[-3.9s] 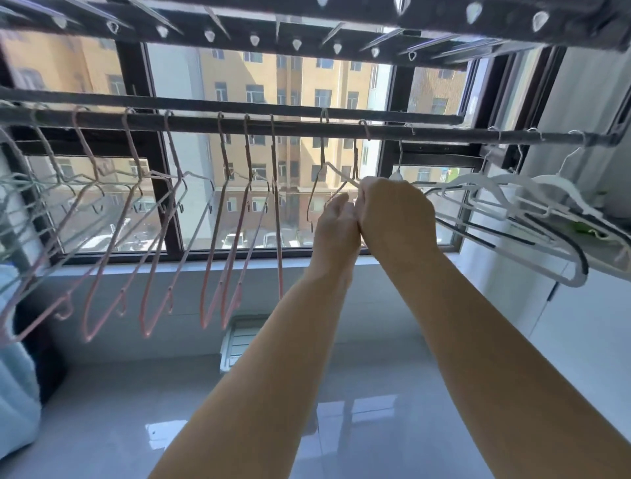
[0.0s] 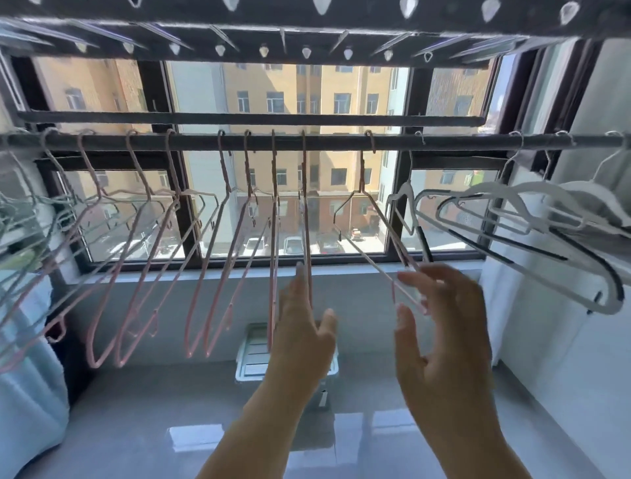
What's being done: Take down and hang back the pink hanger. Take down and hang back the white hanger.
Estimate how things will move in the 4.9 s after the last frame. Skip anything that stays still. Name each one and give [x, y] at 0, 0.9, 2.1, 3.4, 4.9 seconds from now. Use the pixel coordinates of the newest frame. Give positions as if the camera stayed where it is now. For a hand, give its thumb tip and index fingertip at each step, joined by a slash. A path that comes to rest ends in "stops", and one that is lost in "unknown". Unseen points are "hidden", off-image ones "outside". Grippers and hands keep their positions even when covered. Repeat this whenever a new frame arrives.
pink wire hanger: [375, 237] [352, 215] [372, 387] [358, 223] [345, 251]
white hanger with black grips: [411, 217] [411, 217] [411, 217] [411, 217] [448, 210]
left hand: [330, 301]/[307, 253] [363, 263]/[358, 237] [327, 387]/[336, 398] [367, 243]/[361, 223] [443, 222]/[437, 225]
right hand: [402, 305]/[394, 270] [371, 221]/[358, 218] [507, 423]/[499, 389] [352, 294]/[351, 257] [512, 408]/[509, 382]

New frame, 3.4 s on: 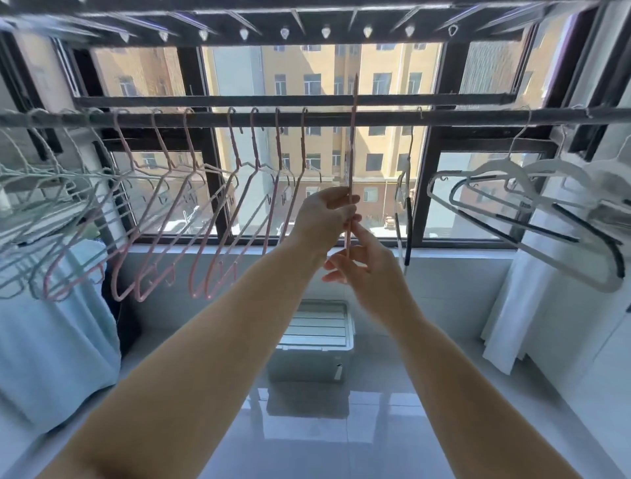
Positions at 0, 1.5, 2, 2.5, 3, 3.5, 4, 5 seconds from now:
pink wire hanger: [350, 193] [342, 221] stops
white hanger with black grips: [404, 207] [430, 182] [401, 256] [369, 348] [404, 351] [423, 349] [451, 281] [388, 195]
left hand: [352, 209]/[351, 192] [427, 193]/[425, 196] [397, 262]/[406, 272] [336, 339]/[347, 343] [304, 353]/[320, 355] [322, 332]/[324, 339] [471, 293]/[462, 279] [417, 206]/[420, 214]
right hand: [331, 249]/[334, 219] [477, 364]/[476, 340] [477, 369]/[470, 353] [469, 404]/[461, 386] [500, 373]/[513, 360] [588, 352]/[571, 377] [548, 314]/[523, 325] [405, 227]/[402, 235]

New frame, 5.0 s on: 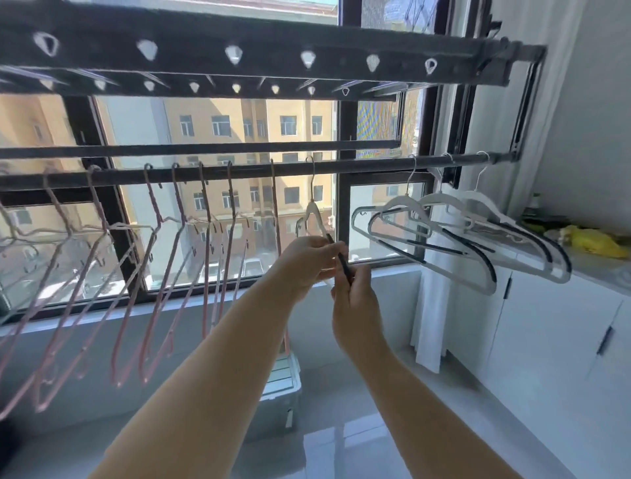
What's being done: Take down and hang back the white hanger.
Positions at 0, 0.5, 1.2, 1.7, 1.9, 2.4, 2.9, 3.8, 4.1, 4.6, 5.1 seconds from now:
white hanger with black grips: [317, 237] [316, 253] stops
white hanger with black grips: [419, 237] [419, 237] [417, 231] [381, 234] [372, 233] [383, 248] stops
white hanger with black grips: [468, 232] [468, 232] [468, 232] [468, 232] [468, 232] [468, 232] [458, 229] [423, 312] [414, 335] [410, 346] [467, 282]
left hand: [346, 247]/[349, 253] [376, 256]/[347, 216] [458, 244]/[449, 245] [405, 246]/[416, 246] [390, 252]/[387, 248] [428, 231]/[402, 200] [507, 243]/[498, 240] [381, 326]/[353, 305] [361, 341]/[361, 344] [397, 352]/[402, 351] [487, 297]/[482, 289]
right hand: [339, 268]/[338, 274] [395, 302]/[395, 283] [459, 271]/[440, 263] [406, 277]/[390, 266] [393, 283]/[379, 261] [447, 272]/[440, 244] [504, 247]/[492, 251] [496, 287]/[485, 291] [498, 301]/[485, 304] [472, 382]/[453, 360] [506, 341]/[488, 317]

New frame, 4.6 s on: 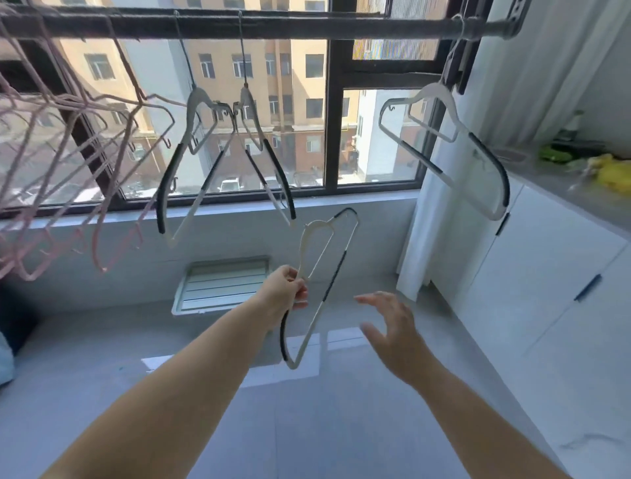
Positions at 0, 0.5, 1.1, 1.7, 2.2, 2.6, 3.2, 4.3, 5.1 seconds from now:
white hanger with black grips: [263, 153] [263, 153] [263, 153] [263, 153] [263, 153] [263, 153] [263, 153] [346, 132] [373, 137]
white hanger with black grips: [315, 277] [370, 207] [403, 116] [423, 128] [410, 132] [408, 135] [424, 143] stops
left hand: [301, 282]/[304, 282] [398, 228]/[398, 218] [459, 131]/[452, 139] [478, 141]/[467, 149] [462, 148]/[450, 153] [460, 154]/[446, 158] [377, 141]/[367, 92] [376, 186]/[367, 172] [415, 188]/[405, 174]
right hand: [361, 322]/[353, 297] [395, 284]/[386, 254] [457, 175]/[439, 154] [480, 176]/[462, 165] [466, 183]/[449, 170] [460, 191]/[449, 175] [408, 204]/[409, 172] [365, 214]/[350, 189] [406, 215]/[398, 191]

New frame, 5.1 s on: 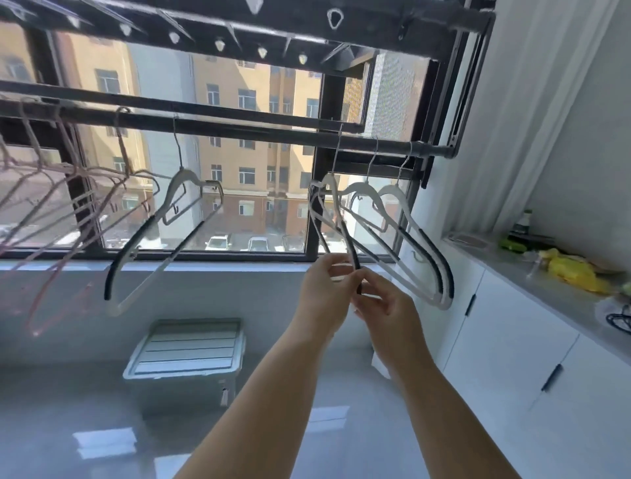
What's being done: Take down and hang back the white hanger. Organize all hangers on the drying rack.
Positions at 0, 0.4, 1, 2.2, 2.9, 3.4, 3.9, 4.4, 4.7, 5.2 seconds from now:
white hanger with black grips: [168, 227] [168, 227] [168, 227] [276, 215] [274, 220] [276, 227] [263, 226] stops
left hand: [362, 271]/[354, 258] [341, 282]/[312, 250] [94, 277]/[83, 248] [292, 280]/[309, 259] [296, 290]/[315, 277] [277, 308]/[283, 279] [61, 274]/[56, 247] [82, 293]/[85, 270] [77, 294]/[77, 274] [67, 295]/[74, 266]
right hand: [353, 294]/[348, 272] [359, 300]/[363, 271] [132, 312]/[133, 283] [295, 256]/[276, 250] [298, 262]/[279, 255] [288, 271]/[288, 255] [113, 315]/[112, 303] [59, 311]/[70, 284] [71, 315]/[74, 284] [55, 320]/[66, 284]

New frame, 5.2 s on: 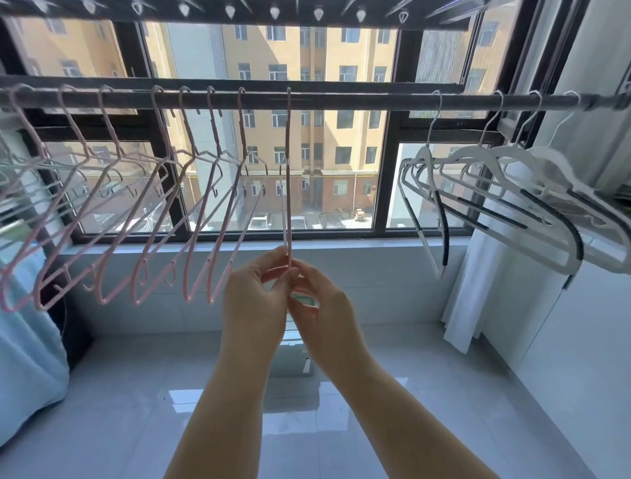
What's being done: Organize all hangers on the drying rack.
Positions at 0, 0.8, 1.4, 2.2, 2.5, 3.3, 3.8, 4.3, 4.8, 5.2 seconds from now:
pink wire hanger: [288, 202] [334, 190] [383, 189] [373, 203] stops
pink wire hanger: [237, 217] [237, 217] [237, 217] [237, 217] [247, 200] [327, 196] [345, 201] [350, 206] stops
pink wire hanger: [208, 217] [208, 217] [208, 217] [208, 217] [208, 217] [208, 217] [208, 217] [208, 217] [212, 195] [262, 195]
left hand: [293, 270]/[293, 243] [336, 263]/[338, 234] [381, 264]/[392, 235] [251, 267]/[228, 226] [235, 285]/[243, 261] [326, 272]/[338, 237] [355, 287]/[367, 256] [228, 279]/[195, 242] [214, 284]/[226, 261] [262, 280]/[275, 259]
right hand: [284, 292]/[283, 260] [332, 276]/[332, 237] [377, 272]/[376, 237] [268, 277]/[273, 250] [227, 265]/[226, 257] [330, 245]/[331, 226] [356, 257]/[355, 233] [288, 285]/[299, 240] [220, 258]/[213, 248] [268, 251]/[260, 229]

